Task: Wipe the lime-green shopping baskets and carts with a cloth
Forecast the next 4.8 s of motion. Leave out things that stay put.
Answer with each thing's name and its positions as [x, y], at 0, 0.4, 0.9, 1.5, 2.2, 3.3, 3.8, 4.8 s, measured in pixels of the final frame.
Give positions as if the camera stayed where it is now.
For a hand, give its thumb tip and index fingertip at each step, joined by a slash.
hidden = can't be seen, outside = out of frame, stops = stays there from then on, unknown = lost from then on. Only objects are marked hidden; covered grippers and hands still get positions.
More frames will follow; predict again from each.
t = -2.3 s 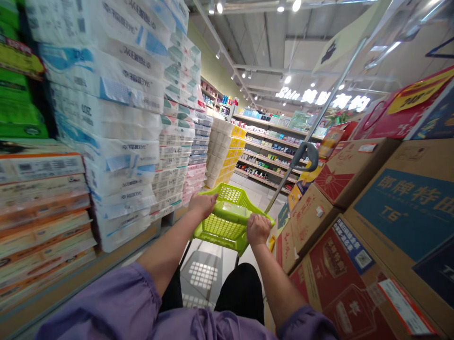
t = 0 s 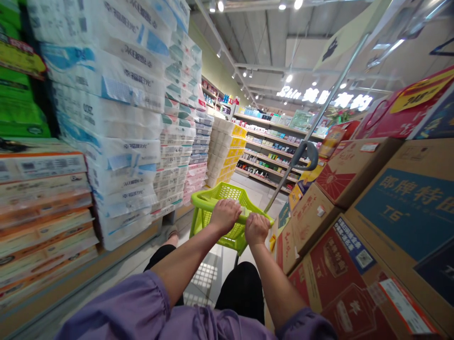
small whitish cloth: [238, 206] [232, 203] [241, 210] [228, 200] [233, 203] [237, 203] [248, 209] [238, 218]
left hand: [240, 214]/[241, 209] [237, 211]/[237, 204] [238, 221]/[241, 211] [232, 213]/[234, 205] [239, 215]/[240, 207] [240, 209]/[241, 195] [238, 209]/[236, 205] [235, 212]/[234, 207]
right hand: [251, 215]/[249, 218] [251, 215]/[249, 219] [251, 215]/[249, 219] [252, 215]/[249, 219] [251, 215]/[249, 219] [236, 210]/[236, 200] [255, 202]/[254, 198] [242, 211]/[243, 211]

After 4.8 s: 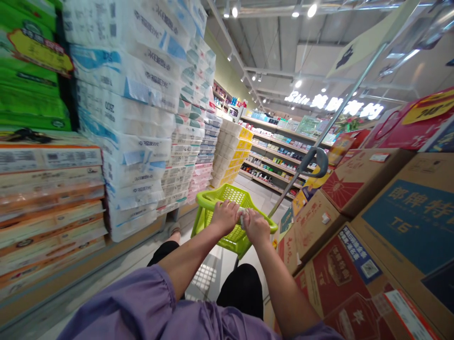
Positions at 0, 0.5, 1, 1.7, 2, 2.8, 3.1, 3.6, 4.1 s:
small whitish cloth: [243, 218] [250, 222] [252, 217] [239, 210] [240, 217] [233, 219] [240, 222] [243, 228] [233, 221]
left hand: [241, 212]/[240, 207] [241, 213]/[240, 208] [240, 212]/[239, 208] [230, 205]/[231, 198] [224, 204]/[224, 197] [232, 208]/[231, 211] [235, 209]/[229, 215] [251, 219]/[241, 208] [235, 214]/[226, 217]
right hand: [248, 212]/[248, 212] [255, 216]/[254, 222] [253, 212]/[254, 222] [242, 206]/[244, 211] [242, 210]/[244, 217] [234, 226]/[228, 214] [243, 226]/[237, 216] [244, 227]/[240, 219] [235, 218]/[229, 218]

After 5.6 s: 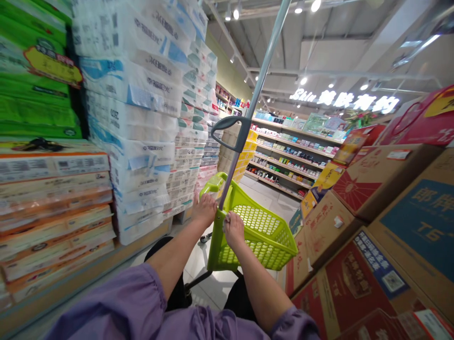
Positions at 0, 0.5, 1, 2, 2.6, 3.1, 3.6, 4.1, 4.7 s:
lime-green shopping cart: [246, 228] [245, 226] [242, 224] [245, 228] [244, 230] [241, 227] [239, 225] [232, 219] [232, 222]
small whitish cloth: [227, 220] [224, 218] [230, 219] [233, 224] [226, 224] [244, 229] [247, 234] [239, 232] [236, 237]
left hand: [215, 203]/[214, 203] [214, 204]/[211, 202] [215, 206]/[213, 202] [214, 208]/[212, 203] [211, 212]/[215, 201] [227, 230]/[233, 218] [221, 227]/[228, 217] [213, 221]/[220, 212] [211, 220]/[218, 212]
right hand: [230, 222]/[229, 214] [226, 223]/[225, 211] [232, 223]/[228, 215] [233, 223]/[230, 226] [231, 226]/[226, 217] [244, 232]/[241, 230] [250, 235]/[245, 230] [243, 234]/[238, 232] [240, 237]/[236, 232]

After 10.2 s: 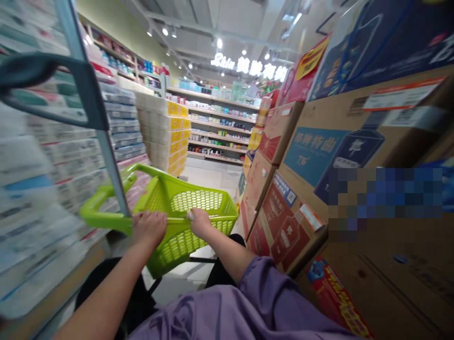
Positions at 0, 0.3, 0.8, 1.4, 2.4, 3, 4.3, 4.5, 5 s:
lime-green shopping cart: [174, 217] [178, 222] [179, 219] [181, 217] [180, 223] stops
small whitish cloth: [190, 215] [179, 223] [165, 224] [153, 224] [167, 235] [184, 237] [190, 219] [175, 221] [201, 224]
left hand: [164, 218]/[162, 224] [165, 219]/[161, 226] [162, 222]/[163, 220] [130, 217]/[119, 205] [132, 224]/[119, 207] [151, 235]/[162, 217] [152, 229]/[160, 216] stops
right hand: [190, 222]/[188, 216] [185, 232]/[179, 224] [174, 230]/[168, 218] [157, 230]/[154, 224] [169, 239]/[165, 234] [170, 252]/[161, 249] [200, 224]/[188, 216] [183, 226]/[174, 220] [207, 228]/[198, 217]

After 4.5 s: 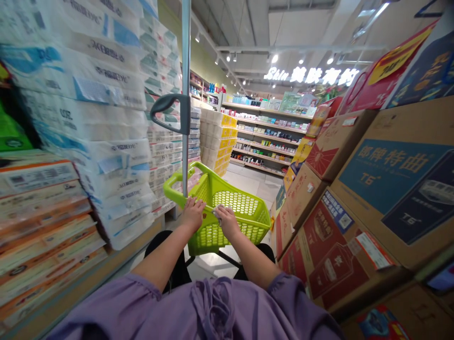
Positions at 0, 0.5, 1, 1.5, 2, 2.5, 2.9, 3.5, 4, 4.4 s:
small whitish cloth: [216, 212] [237, 222] [223, 219] [209, 216] [223, 210] [215, 210] [206, 205] [195, 201] [194, 199] [200, 202]
left hand: [201, 213]/[207, 205] [201, 215]/[206, 205] [201, 215]/[207, 206] [200, 215]/[207, 205] [223, 221]/[228, 210] [210, 216]/[214, 211] [208, 215]/[211, 208] [195, 214]/[201, 202] [194, 212]/[200, 203] [200, 216]/[206, 207]
right hand: [222, 219]/[216, 212] [241, 228]/[235, 215] [230, 226]/[223, 213] [213, 221]/[209, 207] [221, 214]/[222, 203] [230, 229]/[229, 215] [226, 229]/[223, 212] [224, 228]/[221, 213] [224, 232]/[218, 211] [224, 233]/[218, 212]

